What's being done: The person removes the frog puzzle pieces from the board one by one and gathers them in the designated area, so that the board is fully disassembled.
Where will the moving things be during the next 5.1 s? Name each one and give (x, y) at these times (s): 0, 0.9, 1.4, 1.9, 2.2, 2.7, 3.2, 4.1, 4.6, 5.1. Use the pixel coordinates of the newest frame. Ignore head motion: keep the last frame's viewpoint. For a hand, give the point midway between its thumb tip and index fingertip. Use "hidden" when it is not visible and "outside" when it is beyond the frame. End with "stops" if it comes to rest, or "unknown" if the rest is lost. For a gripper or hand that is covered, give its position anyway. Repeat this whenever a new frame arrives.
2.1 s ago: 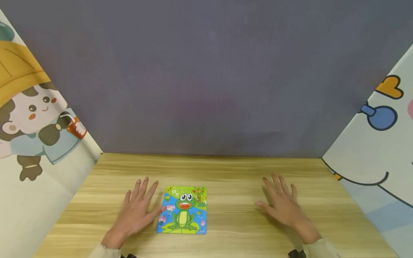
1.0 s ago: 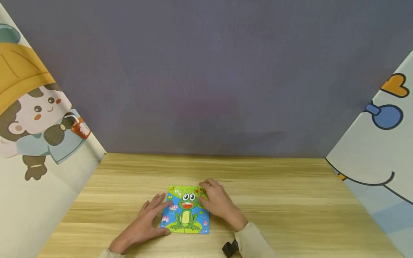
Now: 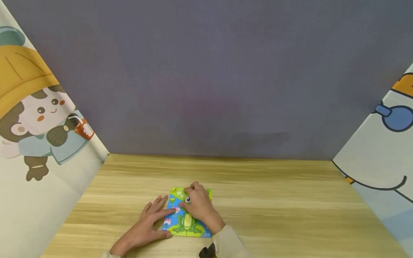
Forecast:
green and blue corner puzzle piece: (178, 196) (176, 197) (176, 196) (178, 195) (179, 195) (185, 189) (203, 183) (231, 177) stops
right hand: (182, 200) (173, 200) (173, 198) (177, 193) (177, 194) (185, 187) (204, 182) (234, 175) (235, 174) (235, 172)

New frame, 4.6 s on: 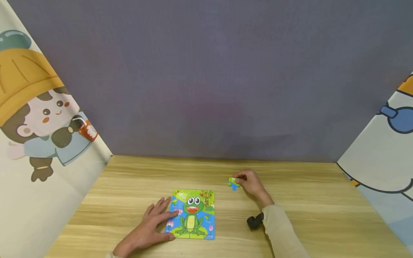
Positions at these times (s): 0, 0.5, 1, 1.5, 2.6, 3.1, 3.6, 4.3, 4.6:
frog eyes puzzle piece: (194, 199) (194, 199) (194, 199) (194, 199) (188, 206) (189, 204) (189, 206) (194, 203) (206, 195)
left hand: (179, 227) (179, 227) (185, 228) (190, 228) (187, 237) (186, 237) (186, 237) (186, 238) (188, 235)
right hand: (237, 181) (237, 179) (222, 182) (190, 197) (183, 209) (185, 203) (191, 202) (197, 197) (209, 190)

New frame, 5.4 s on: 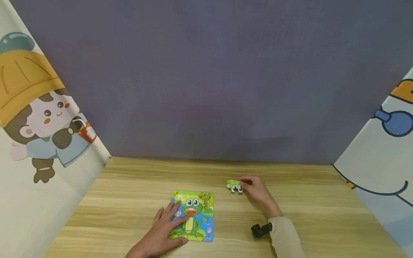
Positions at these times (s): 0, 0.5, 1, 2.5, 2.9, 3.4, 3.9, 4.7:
frog eyes puzzle piece: (236, 187) (250, 186) (251, 186) (251, 191) stops
left hand: (191, 231) (191, 231) (191, 231) (192, 231) (196, 233) (202, 235) stops
right hand: (241, 183) (254, 182) (256, 182) (229, 186) (209, 196) (200, 208) (197, 212) (198, 212)

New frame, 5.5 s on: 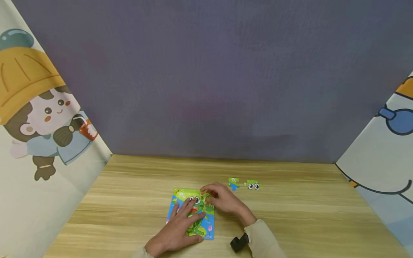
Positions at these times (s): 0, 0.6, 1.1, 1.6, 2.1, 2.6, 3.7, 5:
fruit tree corner puzzle piece: (207, 199) (207, 199) (219, 186) (242, 181) (261, 187) (271, 187) (267, 188) (272, 179)
right hand: (204, 197) (207, 196) (221, 181) (245, 175) (265, 182) (275, 182) (272, 183) (204, 189)

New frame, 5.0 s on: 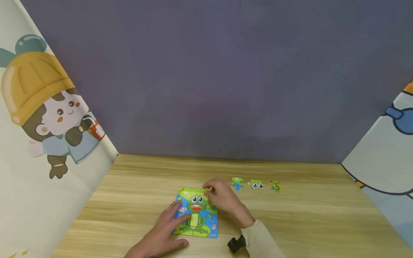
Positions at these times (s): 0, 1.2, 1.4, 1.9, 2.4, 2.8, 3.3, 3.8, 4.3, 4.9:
blue lotus puzzle piece: (183, 210) (183, 209) (183, 208) (182, 208) (186, 206) (200, 201) (224, 199) (235, 199) (239, 199) (240, 200)
left hand: (191, 231) (183, 240) stops
right hand: (206, 192) (186, 211) (186, 211) (187, 206) (191, 202) (206, 198) (228, 196) (241, 196) (244, 195) (245, 194)

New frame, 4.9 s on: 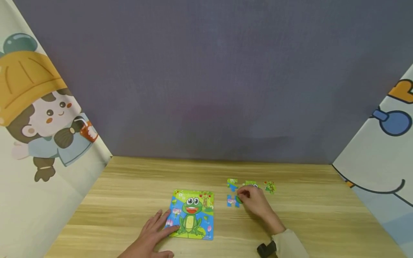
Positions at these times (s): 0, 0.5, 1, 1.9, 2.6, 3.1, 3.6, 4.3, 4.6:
frog mouth puzzle piece: (191, 213) (191, 213) (191, 213) (191, 213) (192, 211) (191, 212) (196, 210) (223, 206) (233, 205)
left hand: (179, 243) (186, 243) (197, 244) stops
right hand: (239, 196) (225, 197) (195, 206) (192, 213) (192, 210) (195, 205) (200, 201) (226, 198) (236, 197)

